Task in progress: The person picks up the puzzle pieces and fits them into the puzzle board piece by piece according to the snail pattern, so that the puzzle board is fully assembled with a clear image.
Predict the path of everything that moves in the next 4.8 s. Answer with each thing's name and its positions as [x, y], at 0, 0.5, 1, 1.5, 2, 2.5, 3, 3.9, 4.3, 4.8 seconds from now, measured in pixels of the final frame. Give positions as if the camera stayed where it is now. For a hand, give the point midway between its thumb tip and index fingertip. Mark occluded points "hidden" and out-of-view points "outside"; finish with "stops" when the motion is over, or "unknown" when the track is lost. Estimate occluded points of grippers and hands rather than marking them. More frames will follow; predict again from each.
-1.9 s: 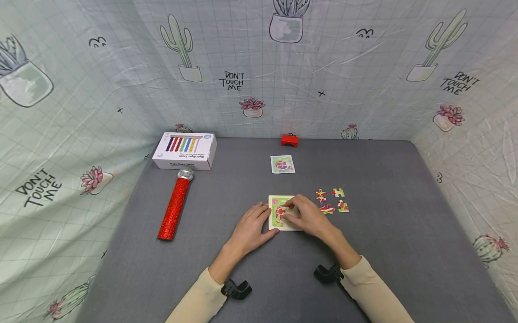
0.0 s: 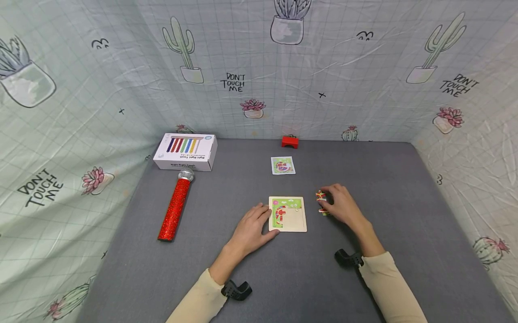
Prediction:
red-orange center puzzle piece: [321, 196] [321, 195] [321, 194] [314, 196] [305, 202] [293, 208] [286, 212] stops
right hand: [320, 196] [319, 194] [320, 192] [315, 195] [305, 200] [294, 206] [288, 208] [285, 213] [286, 212] [297, 205]

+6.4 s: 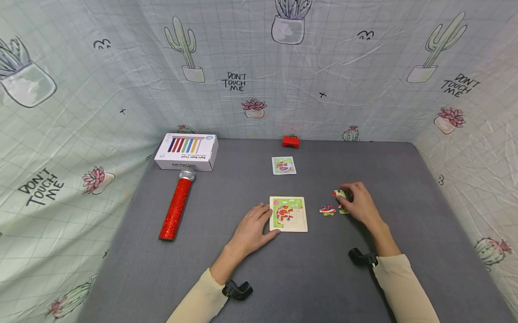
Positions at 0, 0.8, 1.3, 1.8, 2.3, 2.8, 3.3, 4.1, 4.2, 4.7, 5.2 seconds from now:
green and cream edge puzzle piece with red tab: [339, 194] [339, 193] [340, 194] [339, 193] [332, 193] [321, 198] [306, 206] [296, 212] stops
right hand: [339, 193] [339, 193] [340, 194] [343, 190] [336, 190] [323, 195] [308, 203] [299, 210] [298, 211] [296, 215] [295, 216]

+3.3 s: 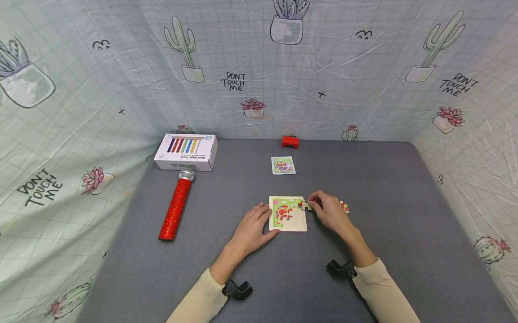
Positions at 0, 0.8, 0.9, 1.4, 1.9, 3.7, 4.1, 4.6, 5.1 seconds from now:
green and cream edge puzzle piece with red tab: [305, 205] [296, 211] stops
right hand: [308, 202] [299, 209] [298, 211] [296, 215] [294, 215] [327, 209] [328, 210] [329, 211] [326, 207]

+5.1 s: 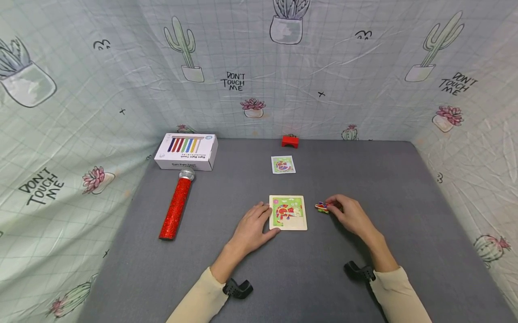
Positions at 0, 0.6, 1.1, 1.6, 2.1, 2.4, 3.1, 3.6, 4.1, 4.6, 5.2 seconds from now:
purple and red striped puzzle piece: [322, 207] [309, 209] [295, 214] [288, 218] stops
right hand: [326, 207] [312, 207] [299, 213] [292, 218] [289, 219] [288, 221] [291, 218] [308, 209] [327, 205] [340, 203] [342, 203]

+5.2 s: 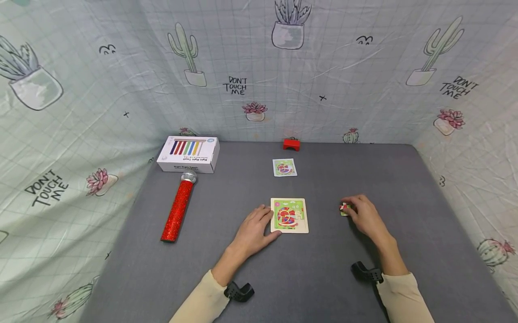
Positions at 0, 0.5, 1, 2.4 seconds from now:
green and red corner puzzle piece: [345, 210] [331, 210] [313, 218] hidden
right hand: [343, 205] [330, 207] [313, 217] unknown

